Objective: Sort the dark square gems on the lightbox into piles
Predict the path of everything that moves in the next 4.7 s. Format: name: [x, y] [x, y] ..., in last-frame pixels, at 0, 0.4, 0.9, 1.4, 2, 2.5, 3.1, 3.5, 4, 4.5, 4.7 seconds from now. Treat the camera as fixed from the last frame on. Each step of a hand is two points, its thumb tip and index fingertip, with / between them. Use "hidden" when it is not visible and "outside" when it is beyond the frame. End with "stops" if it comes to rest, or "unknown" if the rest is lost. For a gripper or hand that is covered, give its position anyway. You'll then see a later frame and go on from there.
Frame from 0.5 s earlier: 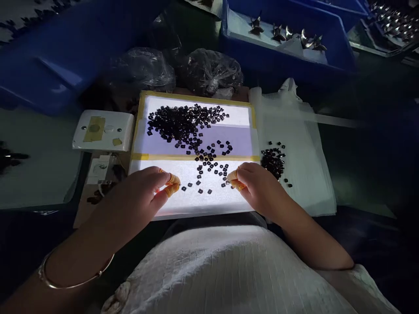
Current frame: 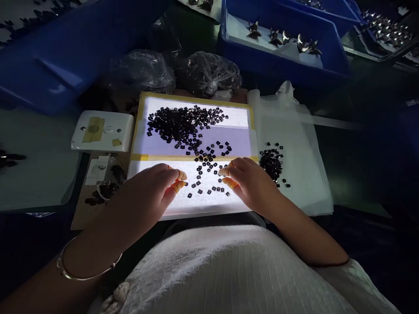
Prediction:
dark square gem: hidden hidden hidden hidden [216, 170] [193, 192] stops
left hand: [181, 184]/[180, 185] [185, 200]/[182, 205] [172, 175]/[173, 180] [203, 178]/[207, 179] [207, 170]/[206, 177] [187, 173]/[185, 178] [195, 173]/[196, 178] [186, 171]/[183, 177] [193, 169]/[195, 171] [180, 166]/[183, 165] [192, 173]/[197, 170]
right hand: [229, 177]/[223, 179] [233, 176]/[227, 181] [231, 171]/[224, 174] [236, 167]/[227, 167] [234, 165]/[226, 167] [238, 170]/[233, 175] [217, 167]/[213, 174] [234, 167]/[229, 173] [222, 167]/[218, 168] [218, 167]/[211, 173] [217, 165]/[208, 169]

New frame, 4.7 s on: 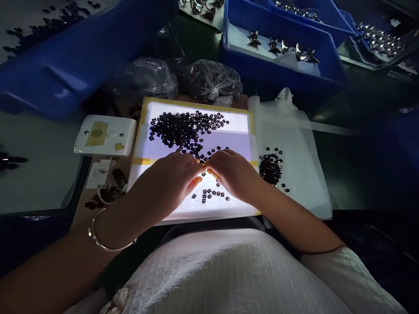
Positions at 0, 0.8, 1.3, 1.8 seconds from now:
left hand: [193, 177]/[198, 174] [173, 166]/[173, 171] [203, 182]/[208, 183] [201, 175]/[210, 170]
right hand: [218, 169]/[209, 173] [251, 165]/[240, 166] [235, 180]/[221, 183] [247, 186]/[231, 185]

